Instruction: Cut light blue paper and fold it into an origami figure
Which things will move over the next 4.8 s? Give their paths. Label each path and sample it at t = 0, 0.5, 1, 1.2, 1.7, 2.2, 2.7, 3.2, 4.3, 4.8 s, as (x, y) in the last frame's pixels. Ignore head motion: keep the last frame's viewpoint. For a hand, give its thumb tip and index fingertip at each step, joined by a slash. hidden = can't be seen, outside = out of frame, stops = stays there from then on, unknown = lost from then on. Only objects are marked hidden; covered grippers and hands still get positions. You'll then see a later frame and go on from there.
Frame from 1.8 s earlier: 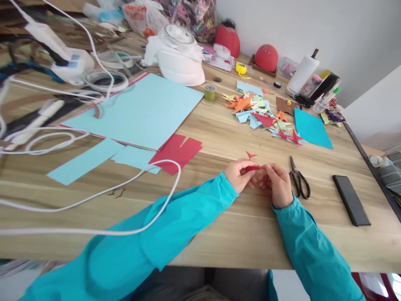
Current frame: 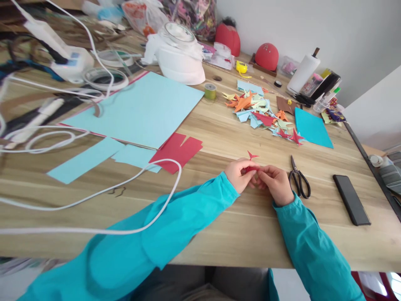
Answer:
small red origami figure: (253, 168) (253, 168) (250, 168) (250, 168) (248, 167) (252, 166) (258, 162) (262, 169) (260, 167) (264, 166)
left hand: (261, 171)/(261, 169) (262, 172)/(261, 170) (258, 171)/(261, 166) (258, 170)/(260, 166) (258, 168)/(257, 167) (256, 170)/(261, 165) (252, 179)/(257, 184) (254, 184)/(260, 190) (261, 171)/(260, 164) (261, 170)/(266, 167)
right hand: (256, 170)/(257, 175) (257, 170)/(259, 173) (254, 172)/(256, 175) (254, 173)/(255, 175) (255, 175)/(255, 174) (257, 171)/(257, 173) (266, 166)/(264, 163) (261, 173)/(263, 170) (262, 170)/(265, 168) (262, 170)/(265, 167)

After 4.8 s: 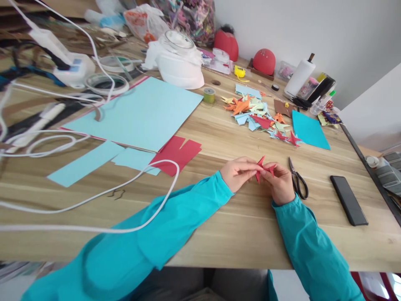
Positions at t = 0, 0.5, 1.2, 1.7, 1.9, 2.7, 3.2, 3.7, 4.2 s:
small red origami figure: (261, 168) (259, 170) (260, 169) (262, 169) (263, 170) (278, 158) (308, 146) (283, 135) (279, 134)
left hand: (259, 172)/(264, 169) (258, 174)/(262, 168) (261, 173)/(258, 169) (264, 175)/(255, 171) (263, 172)/(257, 169) (255, 165)/(252, 166) (250, 161)/(251, 164) stops
right hand: (260, 171)/(263, 169) (258, 173)/(262, 171) (259, 173)/(261, 171) (262, 174)/(265, 173) (264, 173)/(267, 172) (278, 160)/(281, 161) (307, 149)/(308, 156) (284, 135)/(283, 140) (276, 139)/(278, 140)

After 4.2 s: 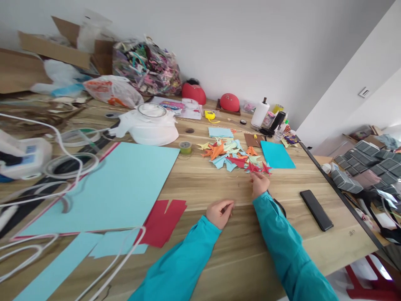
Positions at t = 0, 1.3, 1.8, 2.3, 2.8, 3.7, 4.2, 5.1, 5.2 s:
large light blue paper sheet: (113, 186) (113, 186) (113, 186) (127, 178) (159, 194) (214, 221) (233, 222) stops
left hand: (232, 204)/(235, 204) (232, 207)/(223, 221) (165, 196)/(155, 194) (175, 141)/(166, 137) unknown
right hand: (252, 172)/(254, 171) (250, 189)/(256, 199) (248, 189)/(255, 199) (248, 189)/(254, 199) (248, 189)/(254, 199) (242, 225)/(234, 223) (253, 218)/(248, 213) (257, 222)/(251, 212) (257, 222)/(251, 211)

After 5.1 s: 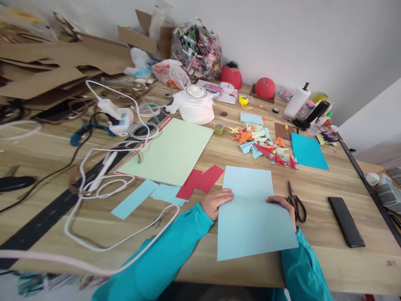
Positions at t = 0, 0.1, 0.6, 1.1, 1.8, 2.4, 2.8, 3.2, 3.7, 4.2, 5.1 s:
large light blue paper sheet: (252, 207) (251, 206) (251, 190) (248, 192) (246, 198) (249, 195) (249, 196) (250, 197) (252, 196) stops
left hand: (227, 206)/(234, 199) (228, 209)/(234, 200) (227, 198)/(222, 181) (228, 209)/(230, 190) (249, 232)/(259, 203) (246, 230)/(260, 204) (251, 231)/(259, 205) (250, 232)/(260, 204) (253, 228)/(260, 203) (239, 223)/(246, 198) (236, 220)/(241, 199)
right hand: (273, 212)/(268, 201) (273, 212)/(269, 200) (276, 203)/(283, 199) (275, 205)/(275, 204) (274, 205)/(272, 203) (277, 187)/(277, 187) (276, 187)/(273, 186) (273, 189)/(273, 186) (272, 190)/(275, 186) stops

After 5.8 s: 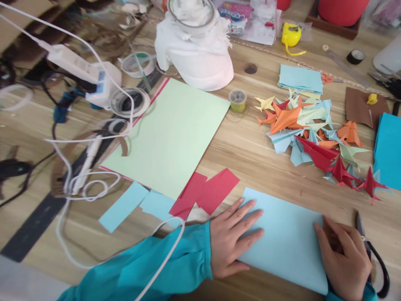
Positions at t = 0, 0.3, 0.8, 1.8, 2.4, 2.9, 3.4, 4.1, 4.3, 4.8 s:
large light blue paper sheet: (284, 238) (284, 237) (275, 235) (272, 234) (271, 233) stops
left hand: (251, 270)/(264, 232) (249, 271)/(263, 232) (248, 256)/(263, 232) (254, 262)/(263, 232) stops
right hand: (318, 227)/(326, 219) (318, 226)/(326, 219) (321, 227)/(323, 219) (336, 250)/(338, 237) (319, 264)/(319, 254) (319, 260)/(316, 253) (318, 259)/(315, 252) (319, 265)/(320, 257) (319, 264)/(319, 256) (318, 263)/(315, 255)

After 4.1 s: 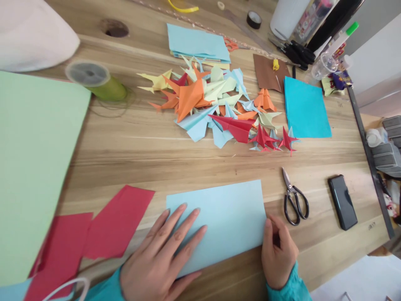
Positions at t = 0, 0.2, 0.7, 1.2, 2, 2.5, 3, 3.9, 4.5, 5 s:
large light blue paper sheet: (217, 225) (217, 225) (216, 225) (221, 222) (224, 216) (226, 210) (225, 202) (226, 199) (223, 201) (224, 208)
left hand: (204, 266)/(207, 230) (204, 267)/(208, 230) (204, 266)/(208, 231) (206, 269)/(208, 228) (208, 257)/(212, 218) (206, 231)/(211, 208) (207, 226)/(210, 201) (205, 219)/(212, 191) (202, 231)/(211, 198) (201, 254)/(214, 205)
right hand: (267, 225)/(268, 217) (267, 224)/(267, 217) (266, 223)/(265, 218) (270, 223)/(271, 213) (209, 234)/(218, 203) (211, 236)/(220, 199) (209, 233)/(220, 192) (209, 229)/(219, 193) unknown

